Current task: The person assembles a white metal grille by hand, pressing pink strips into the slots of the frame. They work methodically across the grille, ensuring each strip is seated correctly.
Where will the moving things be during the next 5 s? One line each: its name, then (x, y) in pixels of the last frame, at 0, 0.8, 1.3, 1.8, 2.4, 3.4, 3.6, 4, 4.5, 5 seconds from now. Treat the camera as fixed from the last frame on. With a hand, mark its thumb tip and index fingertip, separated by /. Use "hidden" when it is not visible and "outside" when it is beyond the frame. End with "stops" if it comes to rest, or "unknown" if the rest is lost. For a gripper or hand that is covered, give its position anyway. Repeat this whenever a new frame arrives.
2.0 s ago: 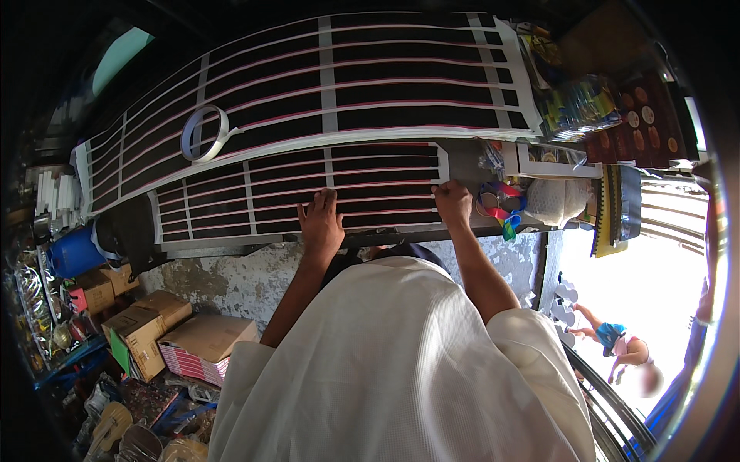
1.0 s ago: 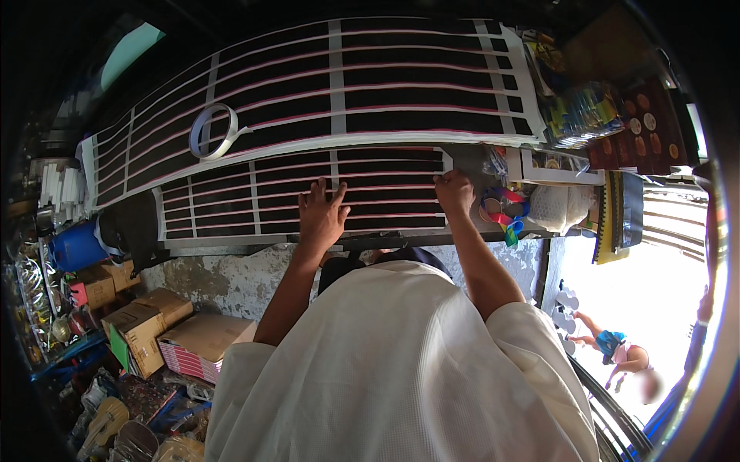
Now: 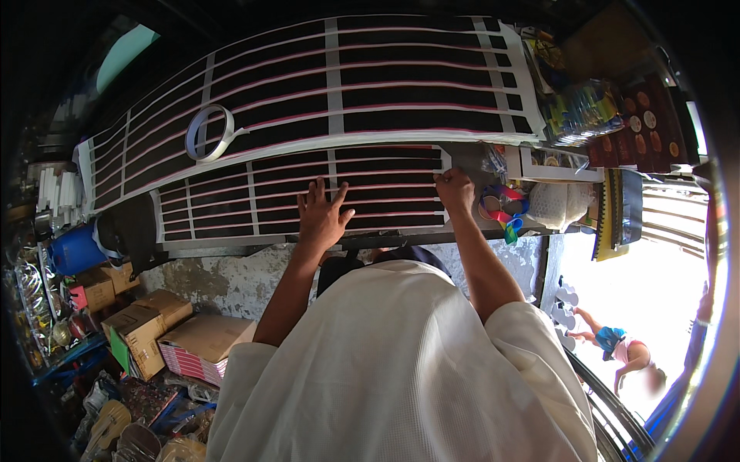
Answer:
roll of white tape: (209, 133) (209, 133) (209, 133) (209, 133) (209, 133) (209, 133) (209, 133) (209, 133) (209, 133) (205, 177)
left hand: (351, 210)/(344, 184) (343, 180)/(331, 154) (342, 182)/(331, 155) (342, 182)/(331, 155) (342, 184)/(331, 155) (346, 187)/(336, 161) (343, 189)/(334, 165) (328, 199)/(317, 178) (220, 182)/(209, 161) (228, 216)/(228, 204)
right hand: (436, 176)/(444, 177) (434, 148)/(442, 151) (433, 146)/(441, 150) (437, 144)/(445, 150) (435, 142)/(449, 149) (440, 155)/(443, 149) (440, 154)/(442, 149) (450, 166)/(455, 161) (455, 222)/(457, 216) (451, 263)/(454, 258)

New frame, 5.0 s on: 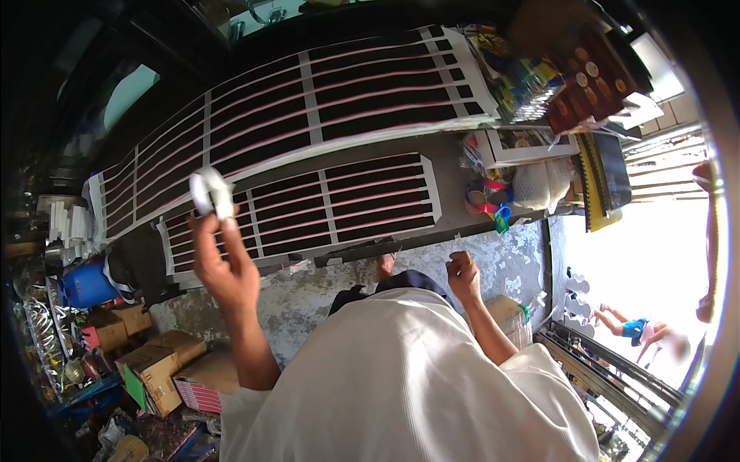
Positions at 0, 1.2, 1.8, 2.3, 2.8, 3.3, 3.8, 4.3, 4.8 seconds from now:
roll of white tape: (212, 194) (407, 265) (404, 281) (413, 258) (417, 252) stops
strip of white tape: hidden hidden (418, 211) (416, 199) (414, 194) (414, 195) (413, 195) (414, 195) (413, 188)
left hand: (233, 222)/(232, 213) (420, 285)/(410, 281) (411, 272)/(405, 271) (420, 242)/(420, 248) (422, 237)/(422, 243) stops
right hand: (449, 263)/(451, 258) (423, 238)/(425, 233) (423, 157)/(424, 156) (413, 151)/(411, 149) (403, 151)/(403, 140) (403, 153)/(402, 141) (398, 155)/(397, 130) (399, 153)/(398, 130) (415, 208)/(415, 203)

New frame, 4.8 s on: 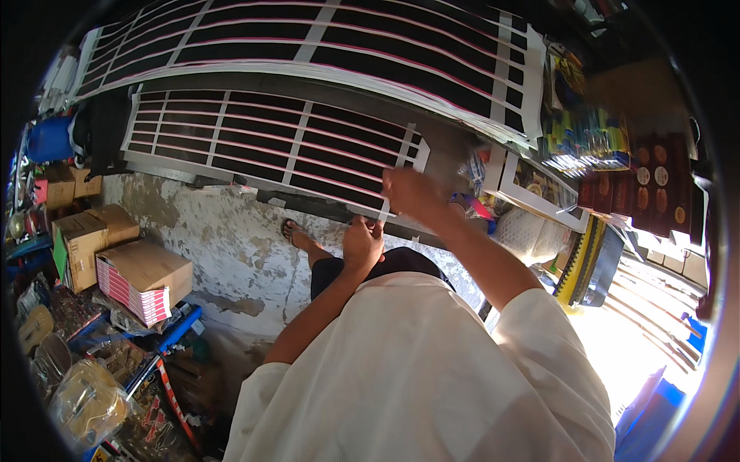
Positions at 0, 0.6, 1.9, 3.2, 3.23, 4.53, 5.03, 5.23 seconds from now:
roll of white tape: (372, 237) (372, 232) (329, 249) (75, 139) (67, 132) hidden hidden hidden
left hand: (382, 221)/(374, 227) (384, 220)/(381, 228) (337, 267)/(307, 218) (90, 151)/(86, 139) (79, 143)/(75, 131) (286, 214)/(286, 183) (294, 204)/(289, 176) (290, 201)/(286, 175)
right hand: (389, 188)/(392, 184) (389, 216)/(385, 207) (339, 254)/(337, 227) (329, 265)/(339, 252) (330, 268)/(340, 256) (401, 219)/(409, 208) (396, 217)/(403, 207) (396, 217)/(403, 207)

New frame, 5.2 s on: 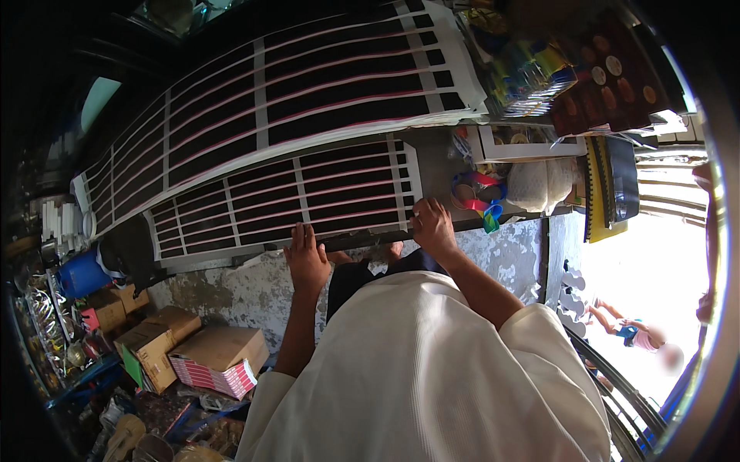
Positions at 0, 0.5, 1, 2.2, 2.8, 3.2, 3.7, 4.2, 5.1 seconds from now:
left hand: (320, 246)/(307, 226) (317, 249)/(307, 225) (315, 251)/(307, 225) (338, 230)/(335, 219) (354, 227)/(352, 220) (385, 223)/(385, 217) (391, 221)/(390, 214) stops

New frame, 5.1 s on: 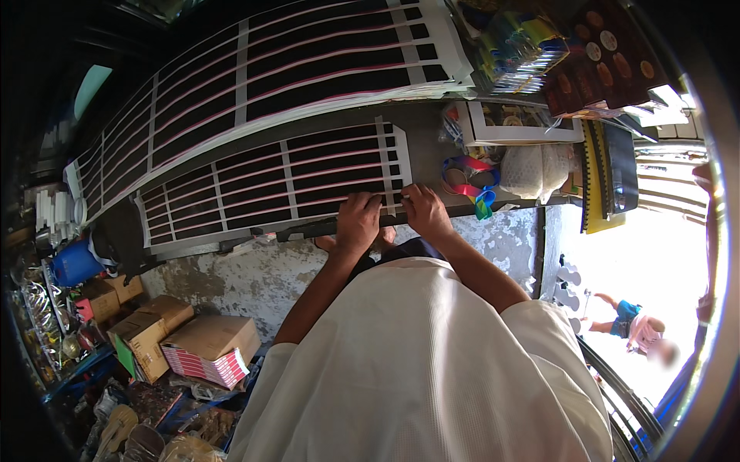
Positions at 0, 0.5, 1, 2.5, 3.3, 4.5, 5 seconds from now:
left hand: (380, 205)/(380, 198) (390, 206)/(388, 201) (387, 207)/(388, 197) (385, 205)/(385, 196) (389, 205)/(388, 198) (338, 196)/(335, 186) (289, 213)/(283, 199)

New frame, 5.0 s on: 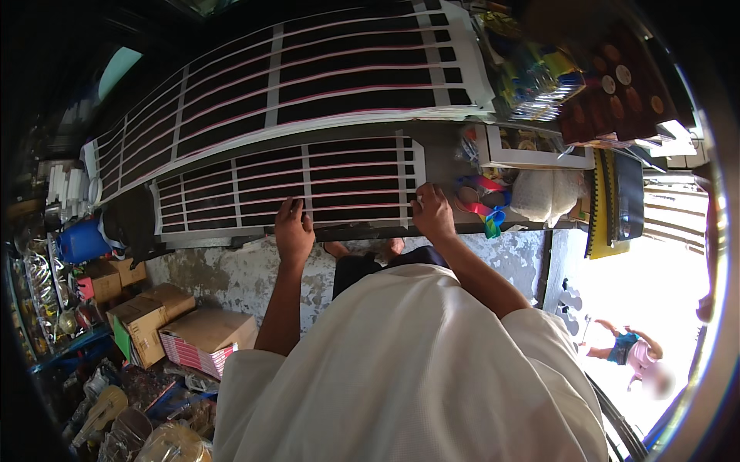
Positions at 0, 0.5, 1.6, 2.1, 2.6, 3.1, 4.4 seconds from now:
left hand: (304, 215)/(299, 201) (306, 218)/(301, 203) (346, 220)/(354, 202) (349, 222)/(361, 204) (384, 218)/(388, 204) (387, 207)/(390, 196) (396, 204)/(398, 194)

